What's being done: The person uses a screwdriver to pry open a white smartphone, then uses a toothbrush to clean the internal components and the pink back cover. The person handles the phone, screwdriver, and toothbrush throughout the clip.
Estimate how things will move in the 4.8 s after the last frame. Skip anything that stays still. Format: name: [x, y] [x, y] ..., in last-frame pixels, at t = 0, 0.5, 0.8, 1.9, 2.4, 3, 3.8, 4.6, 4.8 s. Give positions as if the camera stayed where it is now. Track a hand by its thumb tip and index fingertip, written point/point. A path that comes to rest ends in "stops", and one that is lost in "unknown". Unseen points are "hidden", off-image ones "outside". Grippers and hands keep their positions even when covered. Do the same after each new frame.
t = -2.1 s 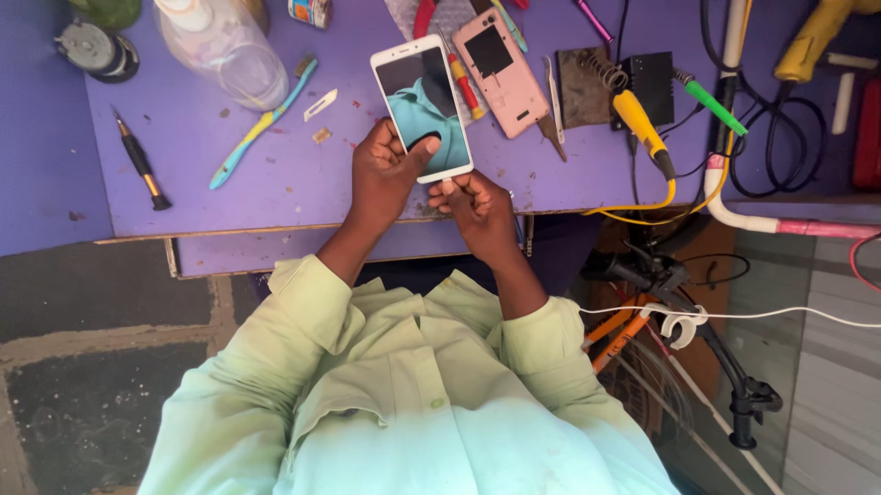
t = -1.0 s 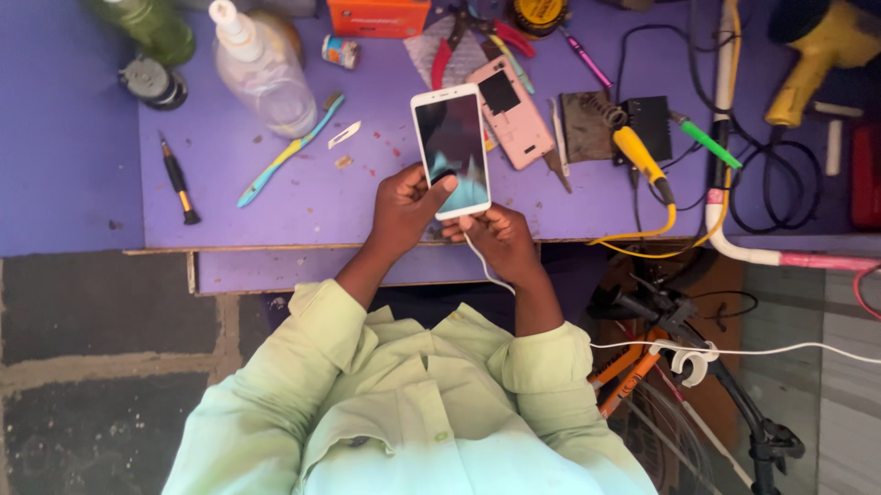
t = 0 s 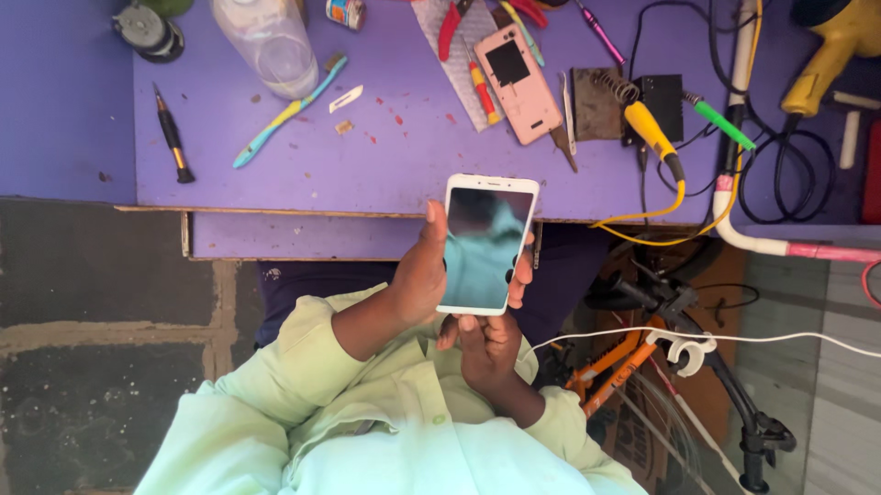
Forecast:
white smartphone: [486, 245] [490, 259] [481, 262] [465, 242] [459, 234] [459, 208] [437, 122] [427, 126] [426, 126]
white charging cable: [469, 318] [471, 329] [469, 335] [463, 312] [461, 311] [435, 212] stops
red and yellow screwdriver: [482, 91] [482, 91] [482, 91] [482, 91] [482, 91] [482, 91] [488, 95] [509, 127] [500, 138]
left hand: [425, 202]/[523, 242] [431, 220]/[526, 257] [415, 224]/[517, 256] [408, 203]/[506, 228] [401, 194]/[500, 217] [462, 194]/[472, 189] [422, 113]/[441, 106] [434, 125]/[435, 99] [431, 123]/[434, 99]
right hand: [466, 315]/[454, 309] [474, 327]/[457, 311] [468, 333]/[454, 315] [461, 308]/[448, 303] [469, 312]/[446, 297] [527, 267]/[493, 255] [481, 106]/[496, 100] [493, 131]/[509, 115] [480, 144]/[497, 135]

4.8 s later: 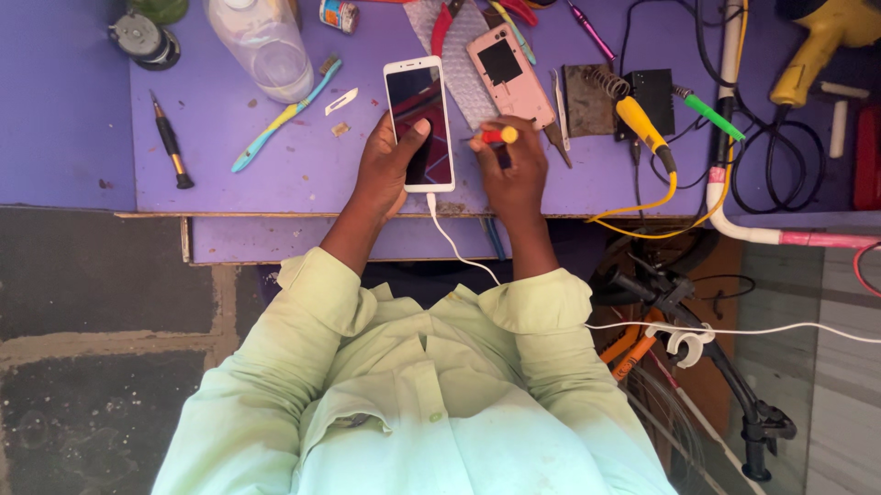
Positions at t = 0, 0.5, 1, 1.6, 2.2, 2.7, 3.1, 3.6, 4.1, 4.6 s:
red and yellow screwdriver: [494, 136] [517, 149] [516, 154] stops
left hand: [425, 122]/[428, 98] [428, 123]/[432, 104] [433, 123]/[437, 115] [432, 123]/[438, 116] [432, 126]/[437, 114] [451, 155]/[435, 102] [454, 157]/[435, 102] [454, 158]/[438, 107] stops
right hand: [474, 142]/[492, 134] [499, 141]/[500, 138] [497, 147]/[499, 141] [495, 149]/[497, 142] [493, 147]/[496, 144] [494, 145]/[495, 143] stops

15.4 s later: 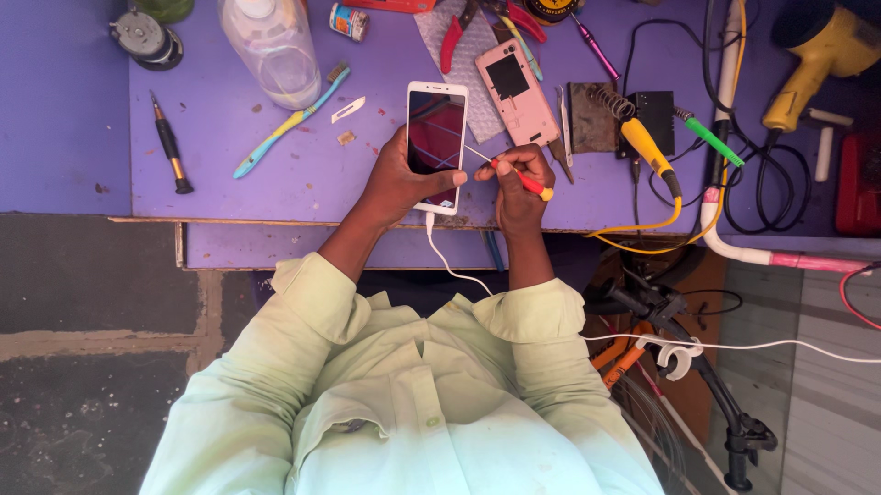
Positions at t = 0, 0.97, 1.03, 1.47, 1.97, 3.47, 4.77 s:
left hand: [463, 177]/[444, 118] [462, 178]/[445, 121] [462, 177]/[445, 122] [462, 176]/[446, 123] [462, 176]/[445, 123] [461, 176]/[443, 121] [434, 148]/[426, 108]
right hand: [502, 164]/[505, 161] [501, 164]/[503, 162] [501, 164]/[503, 162] [500, 165]/[503, 161] [500, 166]/[502, 162] [498, 166]/[500, 163] [471, 169]/[488, 143]

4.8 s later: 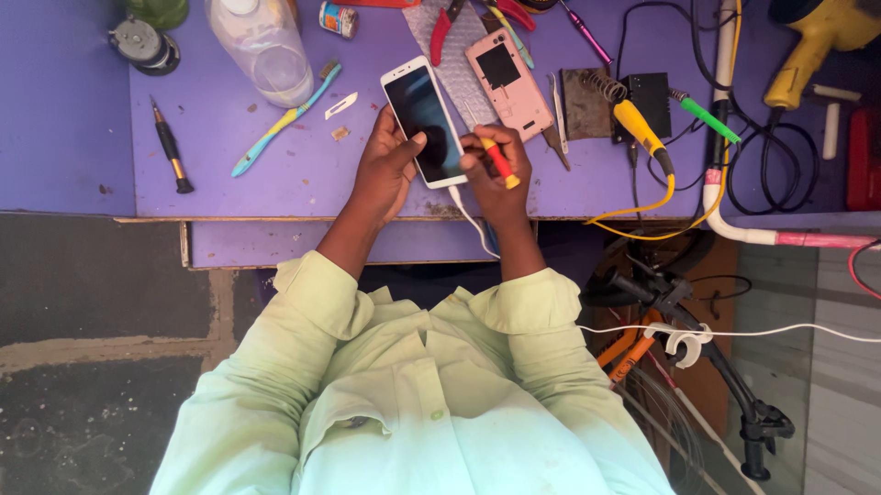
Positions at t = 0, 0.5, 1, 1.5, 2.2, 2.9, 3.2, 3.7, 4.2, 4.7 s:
white smartphone: [424, 122] [421, 141] [405, 148] [424, 160] [418, 167] stops
red and yellow screwdriver: [497, 158] [462, 186] [456, 180] [480, 169] [464, 167] [455, 99] [441, 116] stops
blue and yellow toothbrush: [286, 118] [286, 118] [286, 118] [286, 118] [286, 118] [286, 118] [280, 119] [391, 203] [500, 212] [467, 215]
left hand: [424, 138]/[415, 98] [410, 139]/[411, 115] [399, 139]/[412, 107] [405, 197]/[392, 121] [379, 194]/[365, 137] [260, 156]/[239, 128] [261, 161]/[254, 146] [366, 233]/[355, 225] [391, 201]/[371, 123] [386, 192]/[374, 112]
right hand: [463, 158]/[479, 131] [424, 196]/[454, 160] [414, 196]/[443, 152] [448, 208]/[465, 148] [441, 206]/[446, 150] [464, 128]/[451, 113] [469, 137]/[469, 121] [407, 215]/[401, 193] [493, 222]/[508, 184] [461, 217]/[471, 185]

